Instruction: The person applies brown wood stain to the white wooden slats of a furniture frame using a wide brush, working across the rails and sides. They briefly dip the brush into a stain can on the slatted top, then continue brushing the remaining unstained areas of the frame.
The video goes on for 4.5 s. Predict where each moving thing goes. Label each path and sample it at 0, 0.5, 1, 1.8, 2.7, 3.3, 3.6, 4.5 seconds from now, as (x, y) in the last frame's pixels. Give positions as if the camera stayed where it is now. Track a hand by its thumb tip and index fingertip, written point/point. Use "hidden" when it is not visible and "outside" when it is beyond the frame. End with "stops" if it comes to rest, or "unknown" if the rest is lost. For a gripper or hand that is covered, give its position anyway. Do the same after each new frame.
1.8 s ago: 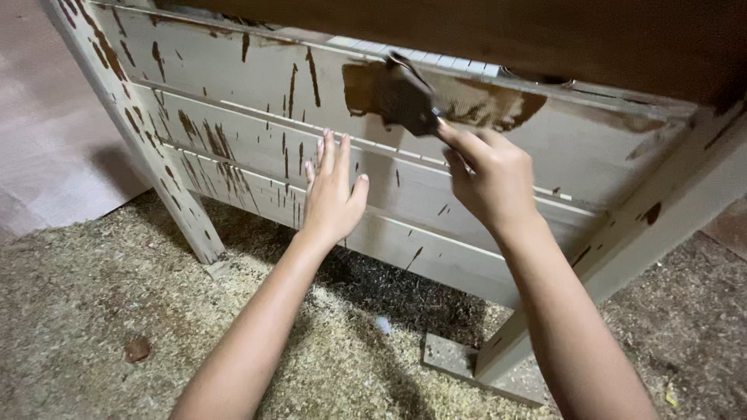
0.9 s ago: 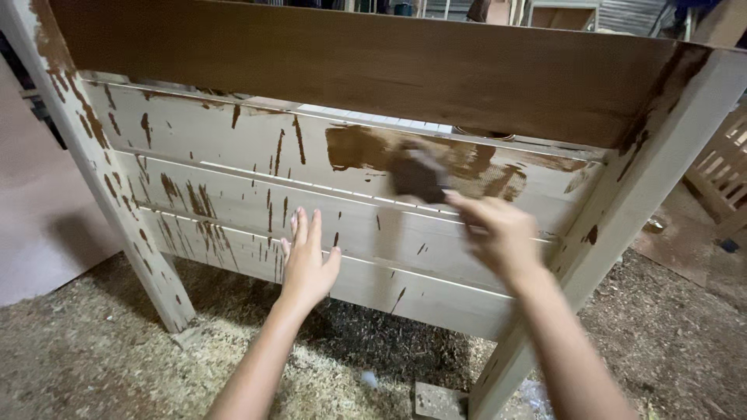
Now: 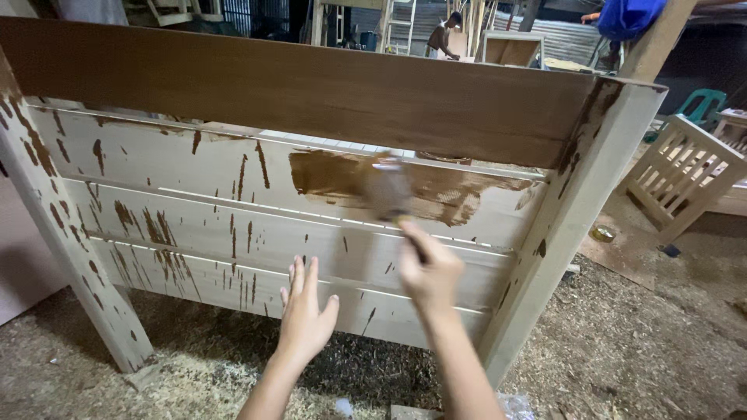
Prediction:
cloth-wrapped wide brush with yellow handle: (394, 207) (505, 236) (523, 231) (500, 264) (486, 262) (474, 241) (479, 235) (398, 226)
left hand: (334, 297)/(310, 257) (343, 307)/(321, 267) (360, 302)/(337, 261) (385, 312)/(364, 270) (460, 293)/(462, 309) (445, 260)/(432, 262) (457, 249)/(443, 248) (371, 241)/(363, 235)
right hand: (408, 240)/(406, 222) (500, 278)/(509, 266) (522, 261)/(529, 250) (499, 299)/(505, 291) (473, 311)/(484, 297) (468, 315)/(482, 310) (478, 321)/(492, 315) (489, 309)/(504, 296)

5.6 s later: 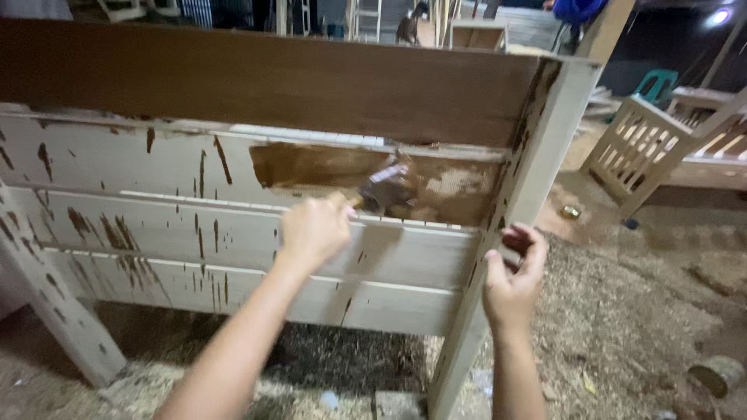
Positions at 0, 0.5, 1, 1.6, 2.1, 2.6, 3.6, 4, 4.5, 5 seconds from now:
cloth-wrapped wide brush with yellow handle: (377, 195) (378, 195) (412, 199) (412, 193) (428, 199) (430, 196) (442, 171) (455, 182) (313, 196) (435, 210)
left hand: (348, 208)/(340, 208) (356, 208)/(351, 204) (378, 209)/(373, 179) (383, 204)/(382, 196) (390, 210)/(386, 205) (405, 207)/(392, 202) (411, 189)/(400, 178) (424, 198)/(411, 192) (284, 212)/(283, 200) (392, 218)/(399, 213)
right hand: (496, 251)/(517, 227) (526, 227)/(557, 204) (558, 213)/(552, 173) (550, 212)/(546, 178) (543, 215)/(545, 181) (537, 213)/(545, 179) (536, 217)/(546, 181) (539, 217)/(549, 180) (544, 215)/(554, 179) (545, 214)/(552, 178)

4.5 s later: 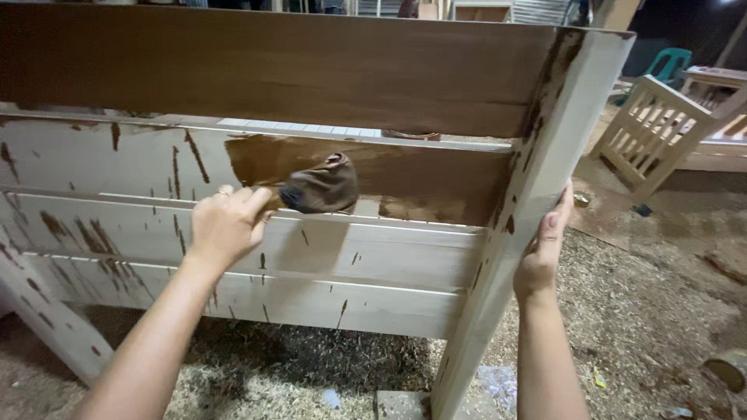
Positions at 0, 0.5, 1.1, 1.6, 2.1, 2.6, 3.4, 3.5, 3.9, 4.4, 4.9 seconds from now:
cloth-wrapped wide brush with yellow handle: (305, 192) (436, 206) (440, 216) (273, 192) (359, 165) (246, 192) (309, 178) (342, 190) (207, 161) (413, 174) (218, 154)
left hand: (275, 211)/(273, 198) (390, 215)/(397, 209) (408, 211)/(397, 212) (237, 207)/(235, 194) (316, 180)/(324, 163) (244, 225)/(239, 233) (317, 236)/(333, 231) (300, 241)/(314, 232) (226, 244)/(215, 218) (231, 237)/(214, 214) (226, 242)/(192, 204)
right hand: (555, 213)/(566, 172) (556, 211)/(564, 170) (556, 211)/(566, 171) (559, 215)/(562, 169) (548, 212)/(547, 168) (469, 241)/(483, 211) (362, 220)/(330, 179) (389, 219)/(357, 183) (262, 200)/(233, 165) (465, 206)/(436, 169) (281, 177)/(246, 148)

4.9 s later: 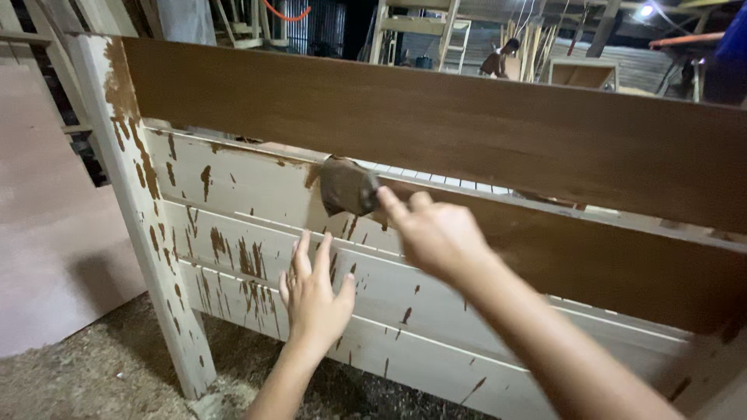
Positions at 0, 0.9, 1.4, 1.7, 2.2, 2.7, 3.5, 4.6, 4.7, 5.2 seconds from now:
cloth-wrapped wide brush with yellow handle: (363, 194) (381, 245) (499, 278) (383, 249) (522, 281) (587, 298) (452, 245) (406, 199) (340, 180) (426, 208)
left hand: (349, 279)/(325, 236) (365, 282)/(340, 239) (362, 297)/(342, 259) (351, 301)/(329, 262) (369, 311)/(349, 275) (392, 312)/(371, 272) (354, 312)/(326, 275) (293, 312)/(268, 275) (285, 308)/(259, 272) (299, 334)/(271, 301)
right hand: (419, 225)/(389, 191) (435, 264)/(408, 244) (547, 309)/(531, 292) (434, 282)/(410, 257) (566, 314)/(550, 296) (635, 337)/(625, 311) (498, 275)/(474, 251) (442, 227)/(421, 200) (363, 211)/(360, 186) (453, 239)/(453, 221)

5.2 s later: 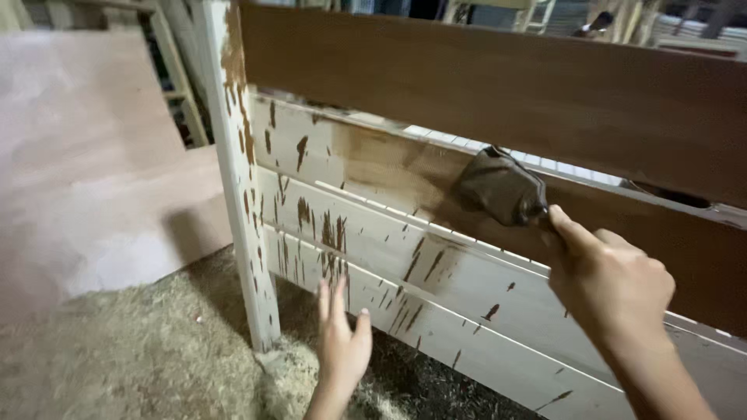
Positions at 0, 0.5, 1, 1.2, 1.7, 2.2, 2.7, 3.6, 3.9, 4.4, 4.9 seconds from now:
cloth-wrapped wide brush with yellow handle: (517, 198) (448, 175) (364, 150) (355, 164) (353, 170) (474, 224) (339, 181) (364, 156) (548, 219) (390, 191) (427, 203)
left hand: (365, 309)/(340, 274) (366, 257)/(331, 222) (339, 229)/(306, 196) (326, 230)/(292, 199) (310, 237)/(282, 199) (338, 237)/(312, 200) (341, 231)/(316, 198) (345, 228)/(323, 183) (333, 219)/(307, 177) (346, 229)/(325, 189) (290, 233)/(262, 202)
right hand: (546, 236)/(547, 216) (475, 206)/(466, 173) (397, 178)/(389, 144) (412, 194)/(391, 171) (378, 198)/(384, 196) (517, 263)/(507, 242) (370, 204)/(360, 190) (411, 191)/(392, 174) (577, 253)/(568, 240) (446, 225)/(418, 210) (454, 238)/(449, 229)

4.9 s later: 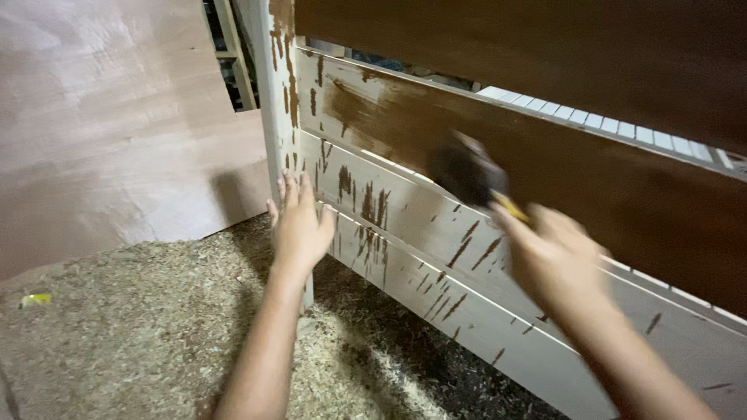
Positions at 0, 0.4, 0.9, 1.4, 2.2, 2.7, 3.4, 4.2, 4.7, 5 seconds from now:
cloth-wrapped wide brush with yellow handle: (481, 183) (376, 135) (347, 137) (424, 161) (333, 128) (379, 95) (428, 108) (434, 123) (415, 117) (338, 90)
left hand: (330, 203)/(303, 169) (340, 212)/(316, 173) (333, 200)/(306, 165) (329, 201)/(301, 167) (333, 200)/(305, 168) (338, 189)/(309, 155) (345, 189)/(317, 154) (332, 189)/(302, 158) (327, 196)/(301, 164) (326, 194)/(298, 159)
right hand: (508, 225)/(504, 215) (400, 167)/(406, 162) (372, 174)/(366, 157) (448, 192)/(433, 174) (353, 151)/(352, 144) (382, 114)/(389, 97) (467, 139)/(459, 133) (467, 178)/(449, 153) (436, 152)/(429, 142) (364, 139)/(358, 124)

